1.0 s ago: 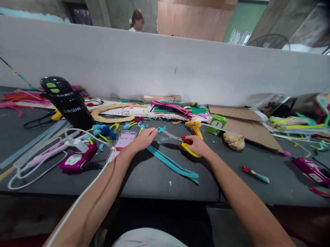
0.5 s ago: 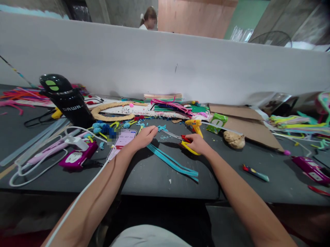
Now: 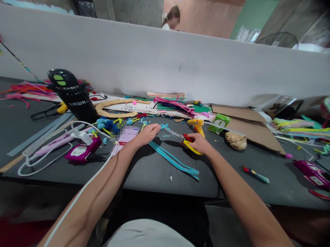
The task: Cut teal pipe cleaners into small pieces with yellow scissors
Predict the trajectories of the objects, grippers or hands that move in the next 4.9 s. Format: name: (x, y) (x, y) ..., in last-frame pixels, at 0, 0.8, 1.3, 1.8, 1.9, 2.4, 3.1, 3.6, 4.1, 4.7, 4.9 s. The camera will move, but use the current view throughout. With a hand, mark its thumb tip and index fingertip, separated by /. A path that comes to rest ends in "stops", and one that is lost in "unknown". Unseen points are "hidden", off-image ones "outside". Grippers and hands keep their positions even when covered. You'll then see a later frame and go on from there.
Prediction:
short teal pipe cleaner piece: (162, 127) (163, 127) (163, 127) (163, 127) (163, 127) (163, 127) (163, 127) (163, 127) (158, 126) (146, 123) hidden
left hand: (161, 126)/(156, 134) (162, 126)/(157, 134) (162, 126)/(157, 133) (162, 126)/(157, 133) (162, 126)/(157, 133) (162, 126)/(157, 134) (162, 128)/(158, 134) (162, 129)/(159, 134) (157, 126)/(154, 132) (145, 115)/(144, 120) (153, 118)/(152, 122)

